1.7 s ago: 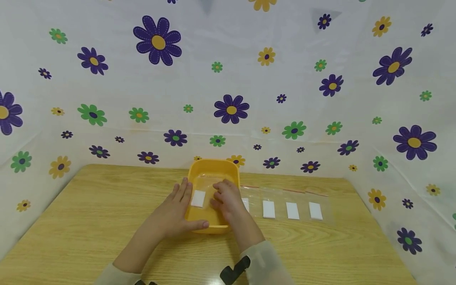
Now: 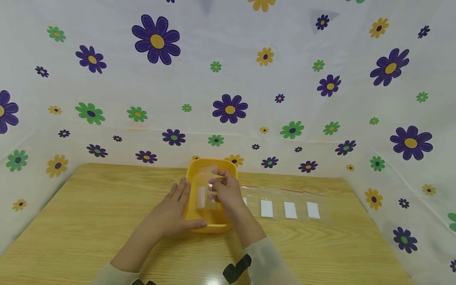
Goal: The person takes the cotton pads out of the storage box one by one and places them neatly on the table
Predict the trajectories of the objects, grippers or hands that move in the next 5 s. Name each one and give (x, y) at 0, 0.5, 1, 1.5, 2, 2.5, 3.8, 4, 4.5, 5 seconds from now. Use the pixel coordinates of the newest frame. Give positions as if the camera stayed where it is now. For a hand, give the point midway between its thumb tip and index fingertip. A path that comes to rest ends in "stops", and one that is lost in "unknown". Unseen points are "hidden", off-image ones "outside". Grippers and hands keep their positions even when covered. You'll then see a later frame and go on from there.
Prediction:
clear zip bag with white cotton pad: (207, 189) (218, 187) (233, 183) (249, 183) (264, 184) (283, 188) (324, 196) (329, 197) (337, 203) (344, 207)
right hand: (207, 176) (219, 173) (234, 170) (249, 170) (263, 171) (281, 175) (316, 181) (319, 182) (329, 187) (337, 190)

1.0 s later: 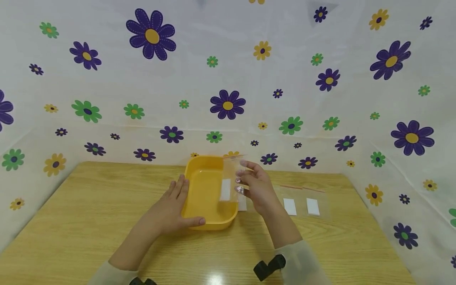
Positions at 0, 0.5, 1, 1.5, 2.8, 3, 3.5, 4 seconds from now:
clear zip bag with white cotton pad: (232, 180) (247, 179) (263, 180) (282, 184) (323, 192) (328, 193) (337, 200) (344, 204)
right hand: (233, 167) (247, 166) (262, 168) (280, 172) (315, 177) (319, 178) (329, 183) (336, 186)

